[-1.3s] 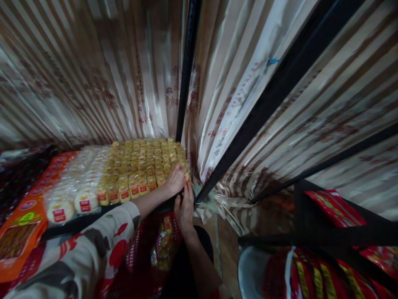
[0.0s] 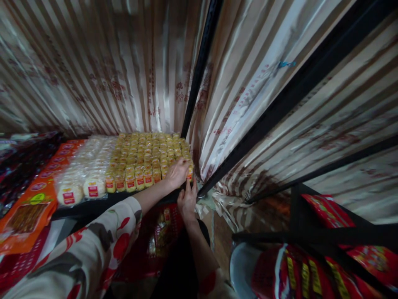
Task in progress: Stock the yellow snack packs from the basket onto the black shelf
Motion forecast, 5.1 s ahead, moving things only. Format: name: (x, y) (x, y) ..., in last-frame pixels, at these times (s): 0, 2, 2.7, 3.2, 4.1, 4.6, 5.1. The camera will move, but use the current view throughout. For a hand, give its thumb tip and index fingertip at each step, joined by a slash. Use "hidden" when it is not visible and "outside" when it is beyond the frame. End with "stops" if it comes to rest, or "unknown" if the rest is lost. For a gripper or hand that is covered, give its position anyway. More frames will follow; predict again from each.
yellow snack pack with red label: hidden hidden (147, 223) (153, 216) (182, 175) stops
left hand: (187, 169)/(192, 164) (142, 235)/(144, 231) (144, 227)/(139, 225) (147, 217)/(145, 209) (183, 173)/(189, 167) (183, 175)/(187, 171) (183, 173)/(184, 172)
right hand: (184, 190)/(187, 177) (146, 221)/(147, 221) (153, 219)/(153, 216) (160, 217)/(161, 213) (174, 199)/(172, 185) (185, 193)/(188, 180) (186, 186)/(192, 174)

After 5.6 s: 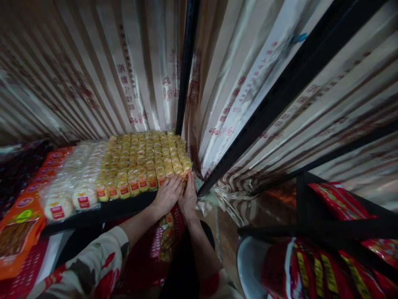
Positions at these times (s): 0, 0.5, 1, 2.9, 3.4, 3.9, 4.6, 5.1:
yellow snack pack with red label: hidden hidden hidden hidden hidden hidden (140, 232) (150, 219)
left hand: (178, 189)/(182, 182) (177, 192)/(181, 184) (179, 190)/(181, 180) (143, 237)/(146, 230) (146, 234)/(151, 229) (144, 233)/(148, 233) (136, 234)/(138, 221) (146, 221)/(146, 213)

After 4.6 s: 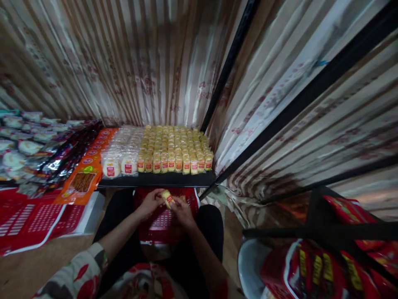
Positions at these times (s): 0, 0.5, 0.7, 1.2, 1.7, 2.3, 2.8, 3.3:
yellow snack pack with red label: (168, 199) (177, 192) (179, 189) (185, 192) (196, 177) (204, 166) stops
left hand: (166, 199)/(166, 192) (175, 191)/(174, 186) (176, 188)/(173, 185) (177, 194)/(177, 186) (195, 180)/(195, 178) (202, 170)/(203, 163) (196, 172)/(201, 169) (194, 173)/(200, 170)
right hand: (170, 202)/(168, 199) (182, 196)/(183, 190) (188, 193)/(187, 189) (191, 191)/(190, 183) (200, 186)/(199, 178) (204, 181)/(204, 173) (203, 181)/(202, 171) (202, 181)/(202, 169)

